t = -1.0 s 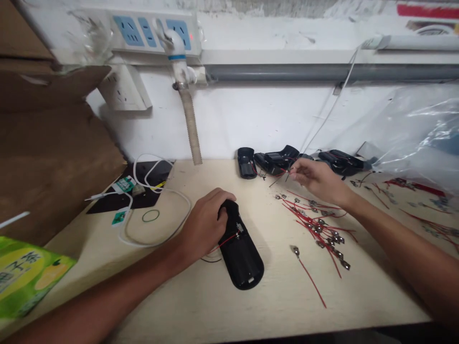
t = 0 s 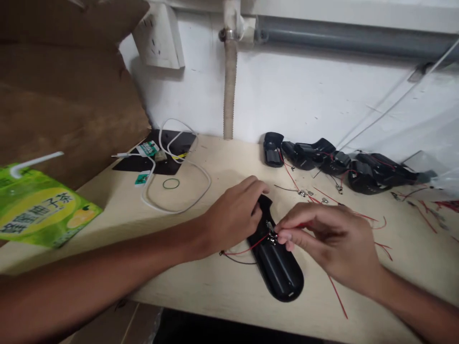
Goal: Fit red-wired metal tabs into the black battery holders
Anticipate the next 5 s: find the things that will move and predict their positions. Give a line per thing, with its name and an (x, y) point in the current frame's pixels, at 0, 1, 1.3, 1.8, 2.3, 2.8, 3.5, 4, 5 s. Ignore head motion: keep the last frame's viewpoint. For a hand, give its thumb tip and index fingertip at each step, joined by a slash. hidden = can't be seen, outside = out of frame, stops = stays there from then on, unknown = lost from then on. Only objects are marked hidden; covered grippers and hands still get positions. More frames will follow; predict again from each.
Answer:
black battery holder: (275, 254) (280, 269) (279, 271) (281, 272) (282, 276) (281, 281) (281, 261) (274, 242) (285, 228)
red-wired metal tab: (278, 233) (284, 237) (281, 240) (283, 252) (282, 254) (282, 260) (285, 242) (266, 211) (272, 204)
left hand: (253, 203)/(268, 198) (258, 210)/(267, 214) (257, 212)/(267, 216) (258, 215)/(271, 219) (265, 218)/(271, 224) (277, 224)/(280, 227) (259, 219)/(281, 201) (249, 205)/(271, 196) (268, 203)/(290, 185)
right hand: (280, 233)/(285, 235) (270, 247)/(270, 252) (268, 249)/(266, 254) (273, 250)/(271, 260) (275, 252)/(272, 262) (273, 257)/(279, 272) (274, 251)/(273, 257) (263, 228)/(271, 196) (269, 232)/(267, 196)

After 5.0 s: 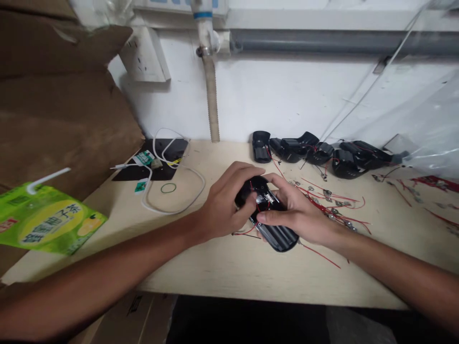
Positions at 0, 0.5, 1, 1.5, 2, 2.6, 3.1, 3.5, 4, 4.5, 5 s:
black battery holder: (269, 215) (304, 314) hidden hidden hidden hidden hidden hidden hidden hidden hidden
black battery holder: (287, 150) (287, 150) (287, 150) (284, 150) (285, 157) (250, 194) (260, 205) (263, 205) (263, 207) (252, 213) (252, 224)
black battery holder: (261, 146) (261, 146) (261, 146) (261, 146) (250, 143) (253, 147) stops
red-wired metal tab: hidden hidden hidden hidden hidden hidden (299, 184) (302, 175) (296, 183) (297, 189) (289, 204)
small green circuit board with wires: hidden hidden hidden hidden hidden (234, 209) (236, 218) (236, 223) (236, 230) (263, 244) (268, 255)
left hand: (253, 195)/(268, 177) (235, 165)/(241, 172) (247, 184)/(244, 193) (245, 191)/(246, 201) (245, 178)/(247, 170) (241, 175)/(236, 163) (248, 184)/(242, 175) (260, 195)/(259, 187) (252, 183)/(248, 190) (249, 191)/(254, 177) (248, 195)/(254, 178)
right hand: (257, 220)/(254, 189) (327, 343)/(275, 340) (309, 310)/(272, 305) (297, 166)/(288, 150) (299, 161)/(305, 167) (306, 176)/(292, 177) (307, 186)/(309, 191) (300, 169)/(305, 173) (297, 170)/(302, 173) (310, 165)/(317, 168) (299, 183)/(305, 185)

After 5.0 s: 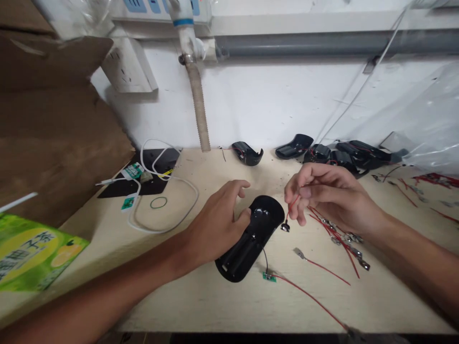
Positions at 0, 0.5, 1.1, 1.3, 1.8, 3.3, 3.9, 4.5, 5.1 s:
black battery holder: (250, 239) (250, 227) (253, 238) (251, 239) (252, 244) (248, 260) stops
red-wired metal tab: (288, 218) (283, 227) (282, 199) (282, 199) hidden hidden hidden hidden hidden
small green circuit board with wires: (270, 276) (280, 245) (281, 245) (281, 248) (276, 226) (267, 239) (263, 235) stops
left hand: (244, 207)/(250, 188) (244, 207)/(245, 184) (233, 209)/(251, 195) (234, 208)/(251, 195) (236, 211)/(255, 198) (242, 219)/(263, 208) stops
right hand: (297, 194)/(304, 196) (282, 206)/(289, 210) (287, 198)/(289, 198) (288, 250)/(289, 251) (276, 228)/(279, 228) (270, 248)/(264, 239) (261, 244)/(260, 235) (268, 241)/(259, 237) (261, 240)/(256, 232)

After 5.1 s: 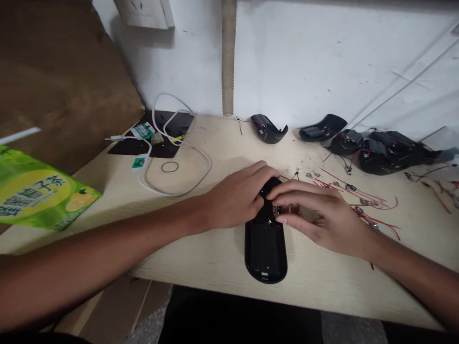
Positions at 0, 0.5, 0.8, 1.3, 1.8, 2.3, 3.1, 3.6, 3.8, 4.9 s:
black battery holder: (265, 233) (266, 234) (266, 235) (265, 236) (262, 233) (271, 251) (276, 267) (271, 245) stops
red-wired metal tab: hidden hidden hidden hidden hidden (282, 173) (277, 176) (292, 171) (292, 175) (291, 221)
small green circuit board with wires: (276, 211) (275, 211) (276, 213) (275, 216) (273, 210) (278, 231) (285, 250) (278, 223) (277, 221) hidden
left hand: (258, 193)/(280, 185) (255, 194)/(279, 186) (255, 194)/(280, 187) (255, 195)/(280, 187) (252, 192)/(281, 182) (260, 207)/(288, 199) (277, 225)/(294, 213) (274, 189)/(271, 189) (273, 181)/(273, 177) (282, 197)/(296, 183)
right hand: (277, 217)/(272, 209) (277, 217)/(271, 210) (279, 219)/(275, 216) (281, 229)/(272, 220) (281, 242)/(268, 217) (299, 173)/(293, 174) (296, 175)/(292, 179) (315, 176)/(316, 172) (315, 179)/(314, 180) (287, 224)/(284, 226)

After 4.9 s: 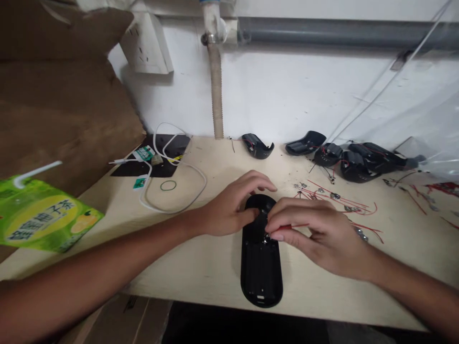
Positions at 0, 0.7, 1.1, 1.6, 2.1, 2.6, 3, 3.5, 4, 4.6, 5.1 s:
black battery holder: (260, 251) (267, 258) (267, 256) (266, 258) (265, 258) (264, 257) (265, 247) (268, 243) (268, 240) (273, 235) (266, 233)
red-wired metal tab: (276, 230) (269, 231) (260, 240) (262, 248) (260, 247) (258, 242) (261, 234) (257, 221) (261, 218) (257, 216) (253, 215)
small green circuit board with wires: hidden hidden hidden hidden hidden hidden (265, 223) (266, 220) (267, 216) (269, 212) (264, 211)
left hand: (268, 209)/(280, 196) (263, 218)/(281, 209) (265, 213)/(281, 210) (264, 218)/(284, 212) (266, 219)/(280, 211) (266, 217)/(279, 210) (246, 207)/(274, 202) (258, 195)/(273, 193) (260, 200)/(288, 193) (257, 195)/(290, 185) (253, 196)/(282, 187)
right hand: (273, 233)/(269, 235) (263, 238)/(262, 244) (266, 240)/(259, 252) (275, 244)/(262, 255) (264, 242)/(260, 254) (258, 241)/(258, 252) (268, 231)/(276, 228) (255, 233)/(269, 202) (256, 231)/(267, 195) (267, 214)/(274, 186) (252, 230)/(259, 220)

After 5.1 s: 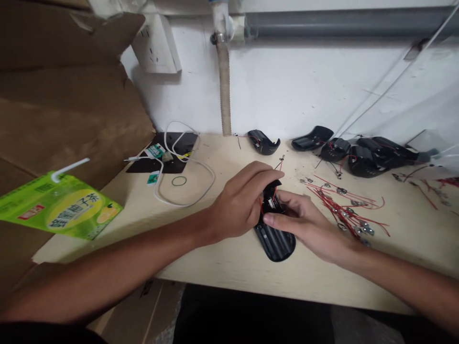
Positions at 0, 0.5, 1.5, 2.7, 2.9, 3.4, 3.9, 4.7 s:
black battery holder: (274, 223) (277, 223) (281, 217) (322, 331) (296, 287) (287, 250) (312, 331) hidden
red-wired metal tab: (261, 206) (264, 208) (262, 197) outside (306, 324) (291, 266) hidden hidden
small green circuit board with wires: (272, 203) (274, 204) (275, 198) (282, 271) (284, 286) (278, 240) hidden hidden
left hand: (261, 188)/(289, 180) (266, 193)/(290, 187) (255, 185)/(284, 175) (269, 171)/(272, 179) (272, 179)/(272, 188) (267, 182)/(270, 192) (269, 188)/(270, 196) (278, 221)/(276, 225)
right hand: (261, 220)/(266, 212) (261, 225)/(267, 216) (263, 218)/(263, 204) outside/(287, 340) (310, 288)/(279, 271) (300, 246)/(282, 224) outside/(283, 333) (336, 154)/(330, 158)

